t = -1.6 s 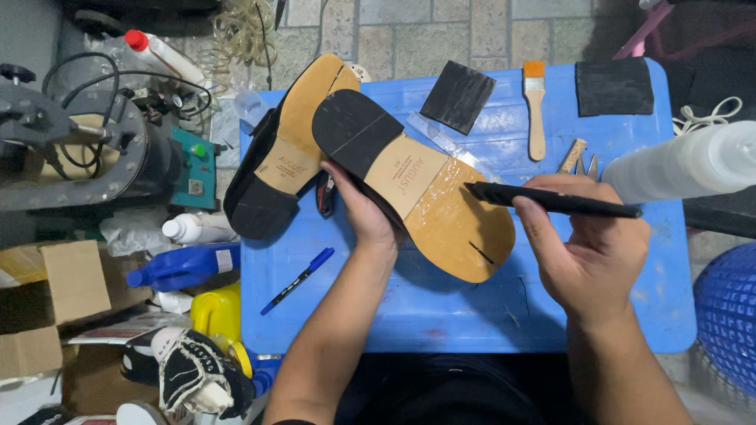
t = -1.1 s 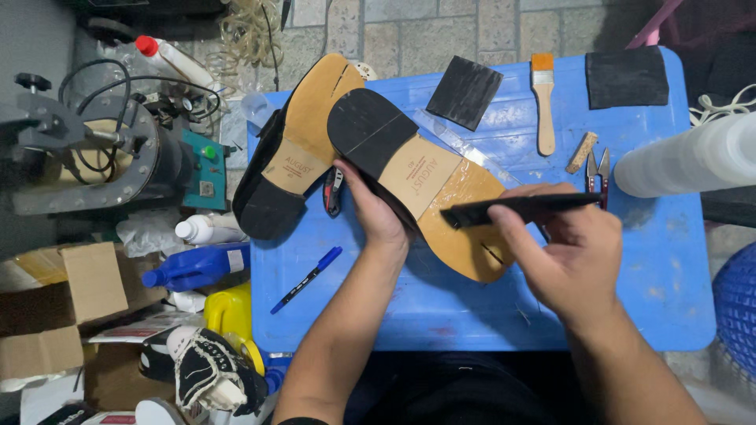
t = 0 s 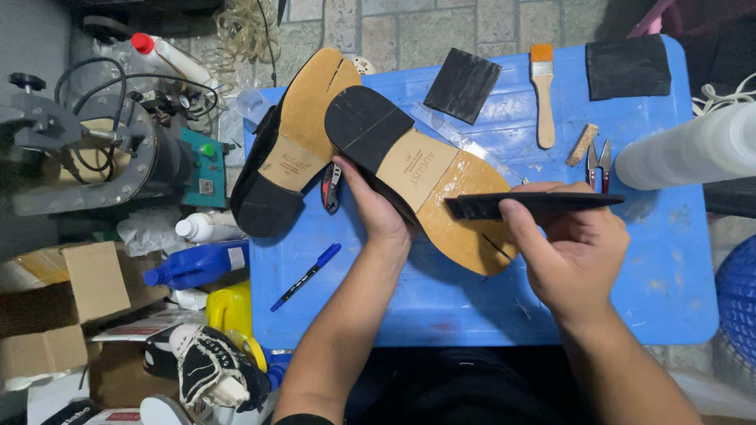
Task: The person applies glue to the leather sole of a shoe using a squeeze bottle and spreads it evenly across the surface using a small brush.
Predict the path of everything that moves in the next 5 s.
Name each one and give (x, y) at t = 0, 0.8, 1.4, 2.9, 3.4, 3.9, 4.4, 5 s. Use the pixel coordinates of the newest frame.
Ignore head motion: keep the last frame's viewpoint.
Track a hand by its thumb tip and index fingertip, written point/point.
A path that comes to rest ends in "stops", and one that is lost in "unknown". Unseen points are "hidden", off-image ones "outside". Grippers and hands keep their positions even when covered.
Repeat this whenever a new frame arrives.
black shoe with tan sole: (423, 177) (417, 176) (414, 177) (453, 189) stops
small black brush: (534, 203) (557, 212) (573, 225) (719, 249) (672, 259) (685, 266) (605, 220) (610, 214)
white glue squeeze bottle: (691, 151) (691, 151) (691, 151) (653, 212) (629, 216) (629, 225) (600, 163) (646, 136)
left hand: (333, 164)/(367, 129) (329, 166)/(364, 129) (326, 163)/(377, 129) (375, 145)/(434, 133) stops
right hand: (503, 212)/(513, 201) (533, 226)/(544, 218) (552, 243)/(565, 228) (655, 251)/(643, 211) (600, 259)/(616, 211) (607, 266)/(626, 215) (625, 177)/(579, 177) (697, 137)/(607, 130)

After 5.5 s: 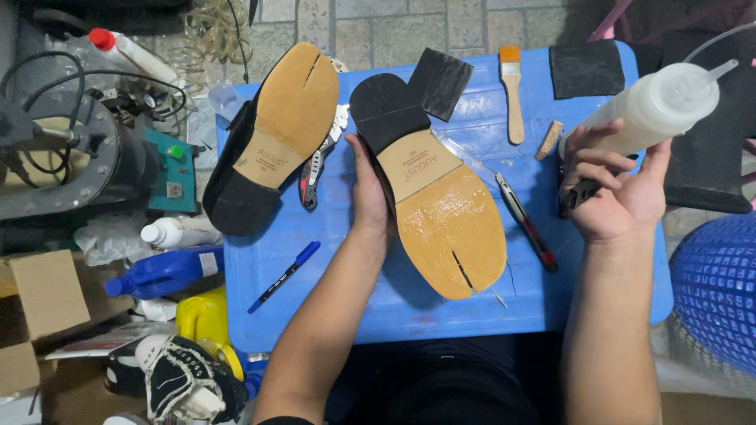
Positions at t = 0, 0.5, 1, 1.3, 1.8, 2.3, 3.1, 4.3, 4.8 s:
black shoe with tan sole: (426, 181) (426, 180) (423, 179) (419, 175) (412, 172) (402, 176) (395, 174) (390, 165) (394, 167)
small black brush: (585, 191) (597, 199) (612, 241) (593, 251) (578, 244) (624, 218) (595, 227) (575, 247) (563, 250)
left hand: (347, 140)/(402, 127) (345, 140)/(404, 125) (341, 140)/(403, 125) (333, 150)/(384, 126) (323, 162)/(361, 131) (314, 159)/(370, 125) (308, 159)/(374, 125) (297, 171)/(347, 127) (301, 166)/(332, 127)
right hand: (674, 124)/(605, 129) (682, 152)/(602, 164) (656, 213)/(612, 217) (579, 257)/(569, 225) (554, 245)/(572, 226) (624, 216)/(636, 209) (607, 222)/(617, 224) (558, 248)/(584, 231) (547, 257)/(559, 234)

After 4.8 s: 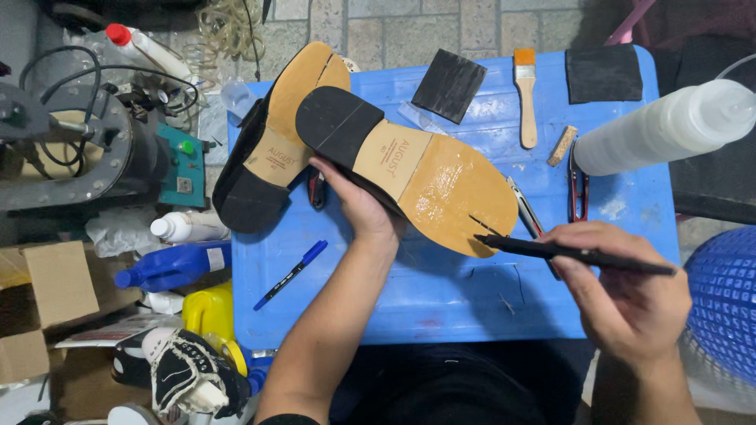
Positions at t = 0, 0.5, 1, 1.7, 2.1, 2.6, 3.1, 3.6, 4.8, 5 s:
black shoe with tan sole: (404, 169) (404, 171) (418, 177) (432, 188) (422, 185) (416, 183) stops
small black brush: (575, 255) (565, 208) (530, 221) (506, 195) (567, 175) (515, 268) (553, 243) (510, 231) (545, 247) (563, 207)
left hand: (312, 166)/(342, 128) (317, 159)/(368, 126) (332, 151)/(376, 123) (347, 146)/(387, 122) (331, 162)/(368, 129) (320, 170)/(359, 131) (319, 170)/(367, 132) (323, 182)/(355, 140) (317, 175)/(355, 134) (319, 172)/(357, 134)
right hand: (559, 261)/(572, 238) (568, 217)/(567, 196) (531, 225)/(526, 204) (514, 195)/(516, 177) (557, 181)/(563, 168) (503, 258)/(515, 242) (540, 233)/(558, 225) (501, 230)/(517, 218) (541, 250)/(556, 236) (559, 217)/(567, 206)

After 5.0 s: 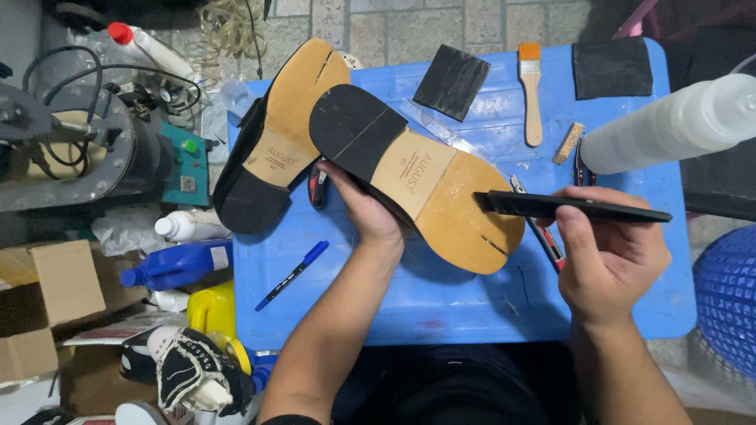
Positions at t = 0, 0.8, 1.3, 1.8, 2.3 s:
black shoe with tan sole: (417, 177) (424, 179) (425, 181) (431, 187) (443, 191)
small black brush: (572, 208) (558, 247) (538, 220) (528, 248) (589, 224)
left hand: (321, 170)/(359, 130) (333, 151)/(375, 119) (335, 148)/(381, 117) (346, 141)/(396, 119) (361, 139)/(417, 122)
right hand: (568, 218)/(576, 207) (558, 257)/(552, 233) (538, 238)/(532, 216) (527, 248)/(520, 227) (583, 225)/(586, 216)

